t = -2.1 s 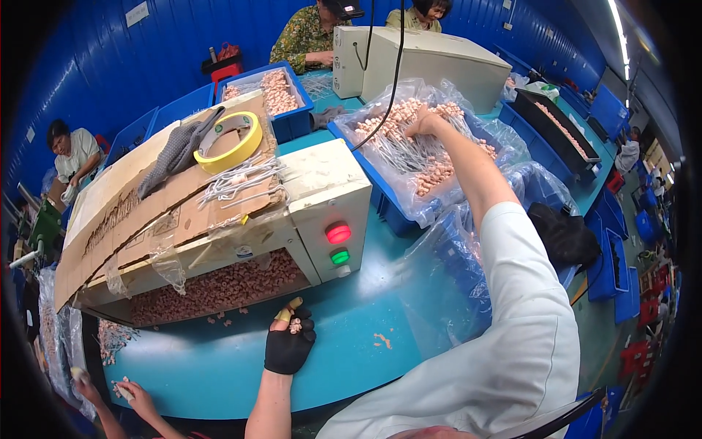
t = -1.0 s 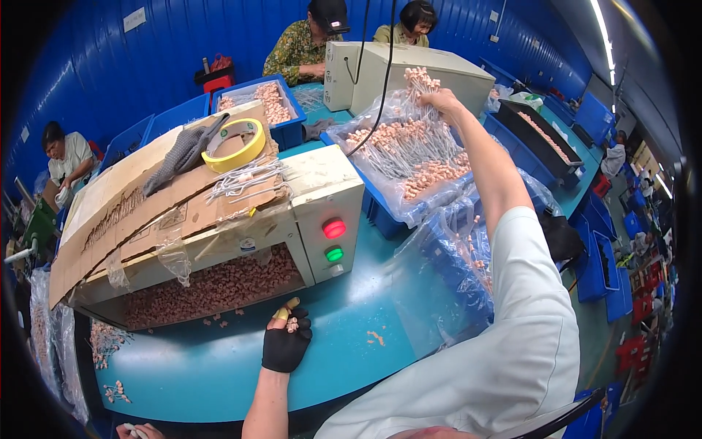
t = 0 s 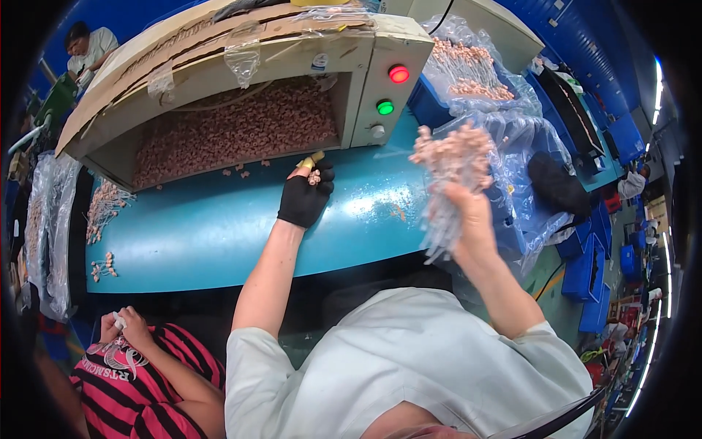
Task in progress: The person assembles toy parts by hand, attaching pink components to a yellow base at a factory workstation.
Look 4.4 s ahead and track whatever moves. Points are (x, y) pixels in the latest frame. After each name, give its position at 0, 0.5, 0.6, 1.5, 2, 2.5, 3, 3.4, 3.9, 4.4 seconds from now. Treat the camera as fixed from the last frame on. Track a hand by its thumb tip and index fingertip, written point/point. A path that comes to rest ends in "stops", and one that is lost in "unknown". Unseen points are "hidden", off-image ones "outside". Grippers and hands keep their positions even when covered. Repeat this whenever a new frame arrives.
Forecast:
bundle of grey wires with pink ends: (452, 181) (381, 156) stops
handful of small pink parts: (314, 177) (309, 177) (308, 177) (313, 179) (319, 191) (314, 194) hidden hidden hidden (284, 226)
grey wire with pink ends: hidden hidden hidden (412, 128) (338, 187) (328, 191) (328, 190) (329, 198) (336, 209) (346, 217)
left hand: (308, 166)/(319, 156) (301, 165)/(313, 154) (300, 165)/(312, 154) (304, 162)/(323, 157) (320, 196)/(323, 179) (309, 201)/(317, 187) (312, 202)/(319, 192) (317, 204)/(323, 198) (329, 214)/(334, 213) (283, 211)/(293, 203)
right hand: (448, 181)/(439, 175) (382, 150)/(379, 153) (383, 162)/(382, 164) (424, 128)/(423, 123) (349, 192)/(340, 185) (344, 192)/(339, 188) (344, 193)/(341, 190) (340, 201)/(336, 196) (342, 216)/(340, 213) (354, 169)/(359, 168)

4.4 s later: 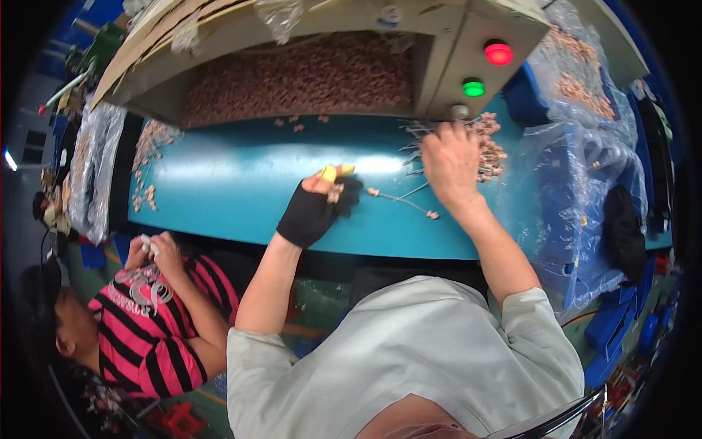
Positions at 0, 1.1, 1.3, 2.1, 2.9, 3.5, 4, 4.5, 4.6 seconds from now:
handful of small pink parts: (335, 192) hidden hidden hidden hidden hidden (369, 129) hidden hidden
grey wire with pink ends: hidden (400, 156) (401, 158) (401, 168) (393, 193) (383, 204) stops
grey wire with pink ends: hidden hidden hidden hidden hidden hidden (418, 125) (395, 124) (392, 128)
left hand: (336, 177)/(351, 169) (381, 166)/(388, 146) (383, 171)/(392, 153) (384, 178)/(396, 164) (371, 209)/(381, 191) (347, 178)/(355, 169) (371, 133)/(385, 113) (370, 127)/(384, 120) (366, 123)/(377, 126)
right hand: (427, 146)/(433, 147) (416, 167)/(414, 160) (420, 167)/(415, 159) (414, 176)/(410, 164) (407, 187)/(409, 182) (411, 173)/(408, 164) (426, 132)/(422, 124) (407, 134)/(406, 128) (404, 139)/(402, 131)

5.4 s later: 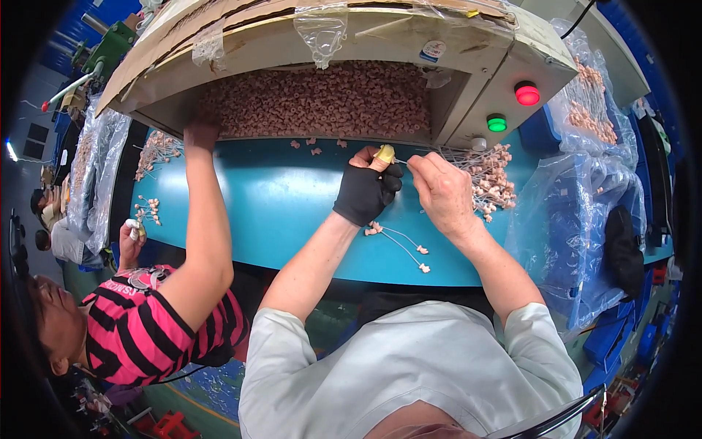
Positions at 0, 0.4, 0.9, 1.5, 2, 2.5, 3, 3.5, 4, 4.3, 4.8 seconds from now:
grey wire with pink ends: (403, 162) (404, 171) (404, 189) (410, 210) stops
grey wire with pink ends: hidden hidden hidden hidden (433, 162) (414, 157) (409, 161) (408, 159) (420, 173) (422, 198) (418, 203)
left hand: (386, 148)/(385, 157) (392, 159)/(389, 168) (376, 183)/(372, 191) (365, 180)/(383, 155) (408, 164)/(412, 149) (399, 165)/(405, 151) (389, 160)/(395, 146) (390, 162)/(395, 154) (403, 177)/(411, 172) (396, 200)/(401, 196) (362, 161)/(364, 147)
right hand: (414, 172)/(414, 167) (414, 180)/(413, 174) (418, 209)/(419, 197) (462, 168)/(461, 166) (438, 175)/(438, 166) (425, 173)/(422, 163) (422, 176)/(418, 165) (425, 172)/(422, 164) (430, 185)/(429, 182) (419, 217)/(420, 205) (459, 164)/(461, 161)

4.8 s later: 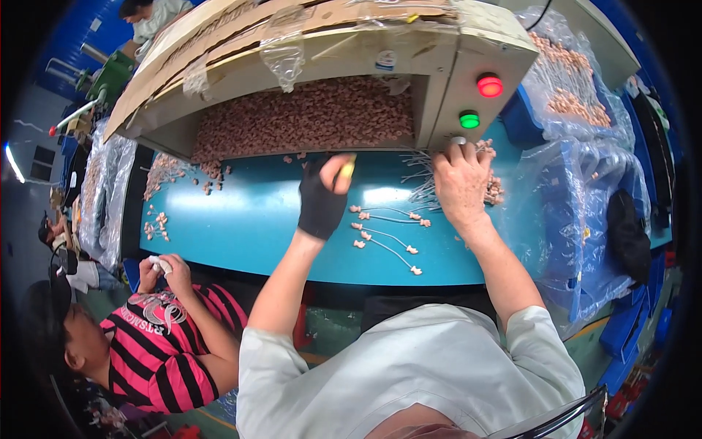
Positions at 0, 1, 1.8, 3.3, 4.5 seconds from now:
handful of small pink parts: hidden hidden (386, 179) (384, 190) (338, 219)
grey wire with pink ends: hidden (449, 160) (415, 167) (408, 173) (392, 238)
left hand: (348, 173)/(348, 160) (391, 76)/(387, 68) (394, 195)/(401, 166) (390, 174)/(393, 175) (335, 202)/(353, 200)
right hand: (441, 167)/(443, 164) (458, 170)/(458, 162) (419, 174)/(418, 164) (422, 184)/(420, 175) (438, 173)/(443, 171)

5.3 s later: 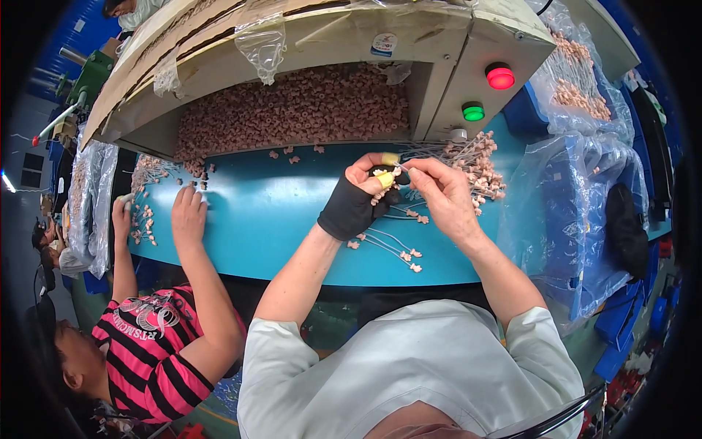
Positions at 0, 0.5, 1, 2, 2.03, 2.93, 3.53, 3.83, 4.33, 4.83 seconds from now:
handful of small pink parts: (381, 189) (368, 188) (367, 193) (335, 235) (333, 234) (374, 171) (389, 179) (369, 171) (376, 178) (377, 183)
grey wire with pink ends: (404, 167) (388, 169) (381, 171) (395, 220) stops
grey wire with pink ends: hidden hidden hidden hidden hidden (428, 163) (405, 156) (410, 152) (406, 161) (407, 169)
left hand: (384, 181)/(395, 166) (374, 170)/(383, 156) (370, 169)/(374, 164) (348, 222)/(354, 213) (341, 217)/(349, 209) (366, 160)/(384, 139) (389, 159)/(401, 147) (372, 153)/(384, 142) (387, 170)/(397, 161) (389, 173)/(399, 165)
right hand: (413, 174)/(406, 171) (409, 175)/(406, 172) (403, 177)/(402, 170) (439, 187)/(439, 182) (440, 184)/(440, 180) (437, 169)/(437, 163) (407, 162)/(411, 164) (416, 158)/(419, 148) (423, 170)/(417, 160) (423, 179)/(417, 169)

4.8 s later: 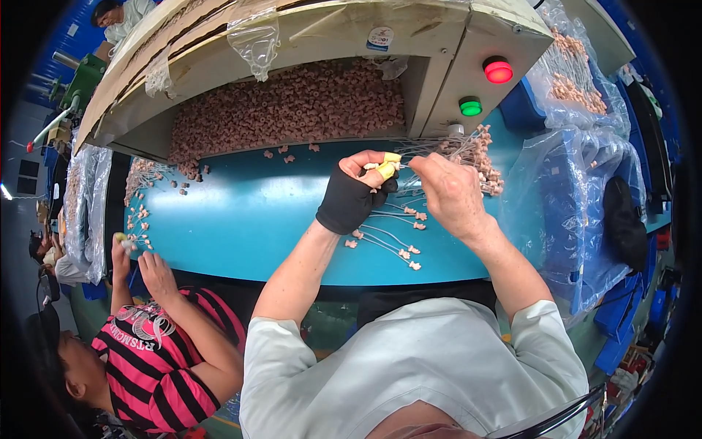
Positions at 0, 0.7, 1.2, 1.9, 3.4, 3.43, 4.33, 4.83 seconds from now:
handful of small pink parts: (374, 181) (349, 201) (363, 182) (375, 179) (379, 195) (379, 195) (365, 163) (371, 166)
grey wire with pink ends: (405, 166) (401, 216) (393, 227) (393, 227) (393, 227) (393, 227) hidden hidden
grey wire with pink ends: hidden hidden (419, 175) (405, 156) (409, 175) (410, 176) (402, 219) (402, 219)
grey wire with pink ends: hidden hidden hidden hidden hidden hidden (468, 170) (457, 191)
left hand: (387, 171)/(396, 162) (366, 205)/(374, 197) (369, 174)/(383, 153) (385, 157)/(394, 147) (393, 180)/(406, 172) (393, 181)/(407, 173) (359, 162)/(370, 145) (367, 147)/(380, 142)
right hand: (422, 176)/(415, 166) (439, 175)/(439, 170) (434, 182)/(432, 177) (425, 167)/(419, 155) (425, 185)/(418, 177) (425, 186)/(418, 177) (475, 169)/(481, 172) (468, 163)/(464, 152)

